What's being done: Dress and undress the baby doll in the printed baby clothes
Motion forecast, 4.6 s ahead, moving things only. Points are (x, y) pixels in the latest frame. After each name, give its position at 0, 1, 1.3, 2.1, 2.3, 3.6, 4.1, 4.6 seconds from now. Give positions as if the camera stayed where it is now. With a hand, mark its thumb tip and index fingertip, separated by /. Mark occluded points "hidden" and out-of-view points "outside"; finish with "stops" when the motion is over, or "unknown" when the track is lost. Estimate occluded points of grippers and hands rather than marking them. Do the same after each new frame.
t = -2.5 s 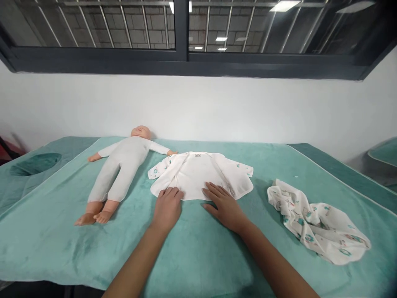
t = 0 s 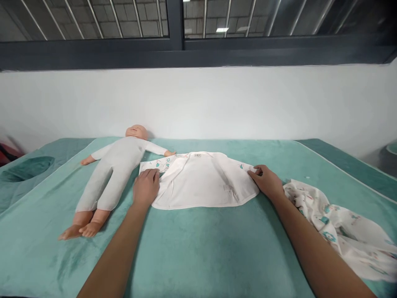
baby doll: (117, 164) (117, 164) (117, 164) (117, 164) (117, 164) (120, 159) (107, 142) (195, 172)
left hand: (158, 174)/(159, 171) (172, 166)/(172, 161) (170, 167)/(170, 161) (171, 165)/(169, 168) (172, 167)/(169, 170) (98, 167)/(104, 165) (90, 153)/(101, 148) (184, 187)/(181, 172)
right hand: (250, 171)/(254, 170) (230, 169)/(231, 162) (231, 164)/(232, 157) (211, 171)/(213, 161) (211, 171)/(213, 160) (128, 135)/(138, 138) unknown

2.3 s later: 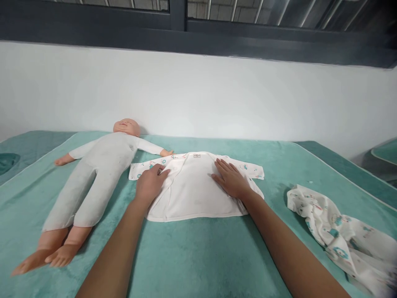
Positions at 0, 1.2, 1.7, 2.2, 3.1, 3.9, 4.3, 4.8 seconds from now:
baby doll: (104, 164) (108, 160) (91, 141) (200, 178) (209, 175) (212, 182) stops
printed baby shirt: (198, 186) (198, 186) (198, 186) (198, 186) (178, 202) (178, 192) (176, 193) (176, 197)
left hand: (169, 170)/(165, 172) (76, 172)/(84, 167) (59, 156)/(78, 148) (188, 202)/(183, 179) (181, 179)/(185, 177) (158, 162)/(158, 164) (165, 161)/(164, 161) (175, 161)/(178, 166)
right hand: (213, 175)/(214, 162) (117, 131)/(128, 134) unknown

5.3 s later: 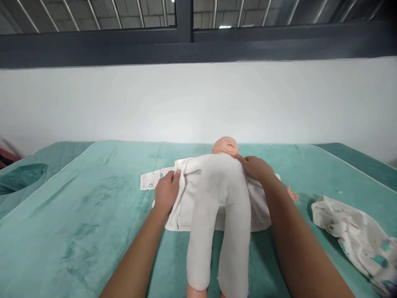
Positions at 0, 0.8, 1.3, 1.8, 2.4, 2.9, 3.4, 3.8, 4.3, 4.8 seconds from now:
baby doll: (221, 189) (199, 194) (201, 196) (205, 201) (199, 198) (189, 195) (187, 195) (195, 201) (183, 192) (191, 194)
printed baby shirt: (186, 203) (240, 201) (230, 201) (235, 202) (235, 203) (228, 202) (230, 201) (232, 200) (235, 184) (228, 183)
left hand: (179, 171)/(177, 183) (195, 162)/(192, 173) (203, 172)/(198, 162) (225, 170)/(234, 155) (231, 173)/(234, 170) (212, 162)/(219, 163) (208, 157)/(216, 158) (239, 179)/(242, 177) (215, 159)/(219, 154) unknown
right hand: (238, 154)/(242, 166) (209, 159)/(208, 162) (228, 180)/(224, 170) (228, 172)/(224, 167) (243, 163)/(245, 168) (241, 172)/(242, 173) unknown

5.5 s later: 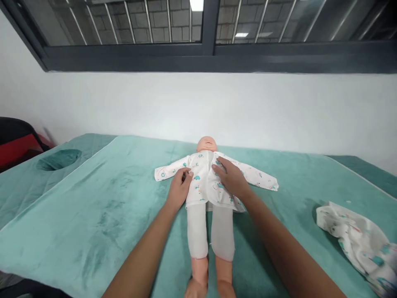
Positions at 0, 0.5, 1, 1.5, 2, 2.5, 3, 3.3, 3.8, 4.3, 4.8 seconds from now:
printed baby shirt: (208, 179) (207, 179) (204, 179) (207, 177) (213, 181) (212, 180) (211, 180) (211, 180) (210, 180) (213, 181) (219, 181)
left hand: (191, 173)/(191, 173) (189, 173)/(191, 172) (191, 175)/(187, 181) (193, 177)/(189, 179) (184, 173)/(185, 172) (159, 176)/(162, 173) (154, 178)/(155, 176) (157, 173)/(153, 173) (152, 175)/(150, 170) (197, 214)/(199, 190) (186, 195)/(193, 185)
right hand: (215, 165)/(216, 160) (215, 152)/(217, 157) (213, 204)/(215, 186) (238, 205)/(238, 208) (248, 189)/(246, 192) (246, 182)/(243, 174) (248, 180)/(245, 180) (241, 182)/(241, 192) (238, 197)/(239, 208) (234, 219)/(234, 206) (245, 212)/(243, 211)

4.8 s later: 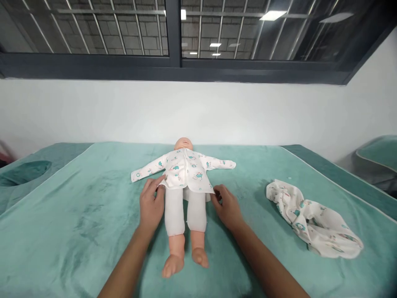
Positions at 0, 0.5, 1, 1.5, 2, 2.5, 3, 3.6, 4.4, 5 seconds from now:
printed baby pants: (312, 219) (312, 219) (310, 217) (192, 177) (174, 223) (159, 209) (169, 222) (182, 252) (180, 251) (134, 278)
left hand: (161, 186)/(167, 177) (171, 197)/(172, 196) (174, 206)/(176, 209) (210, 229)/(201, 203) (167, 189)/(178, 203) (139, 165)/(142, 162) (165, 190)/(168, 191) (177, 199)/(182, 186) (176, 200)/(180, 183) (147, 219)/(152, 205)
right hand: (212, 194)/(211, 194) (214, 197)/(212, 200) (280, 209)/(277, 202) (183, 132)/(177, 130) (173, 211)/(158, 192) (175, 199)/(181, 209) (162, 173)/(177, 179) (181, 178)/(173, 186) (186, 251)/(169, 236) (154, 293)/(148, 276)

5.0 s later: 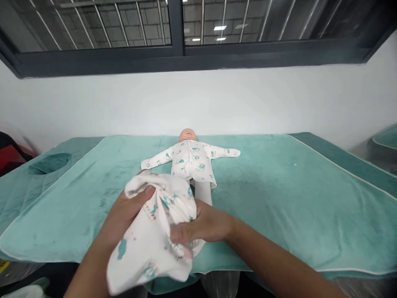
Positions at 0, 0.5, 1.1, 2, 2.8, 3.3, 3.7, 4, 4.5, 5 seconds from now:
printed baby pants: (158, 228) (191, 256) (202, 249) (199, 226) (190, 225) (185, 219) (186, 219) (184, 217) (182, 211) (188, 232)
left hand: (165, 188)/(167, 180) (193, 230)/(198, 217) (210, 233)/(209, 226) (196, 194)/(194, 193) (183, 174)/(181, 182) (180, 182)/(181, 179) (186, 195)/(189, 188) (177, 182)/(185, 184) (179, 187)/(185, 182) (175, 221)/(176, 214)
right hand: (175, 239)/(168, 232) (207, 242)/(192, 232) (219, 216)/(216, 219) (212, 191)/(213, 189) (186, 198)/(188, 189) (182, 202)/(181, 195) (184, 189)/(181, 190) (184, 206)/(178, 199) (187, 221)/(182, 213) (181, 218)/(189, 213)

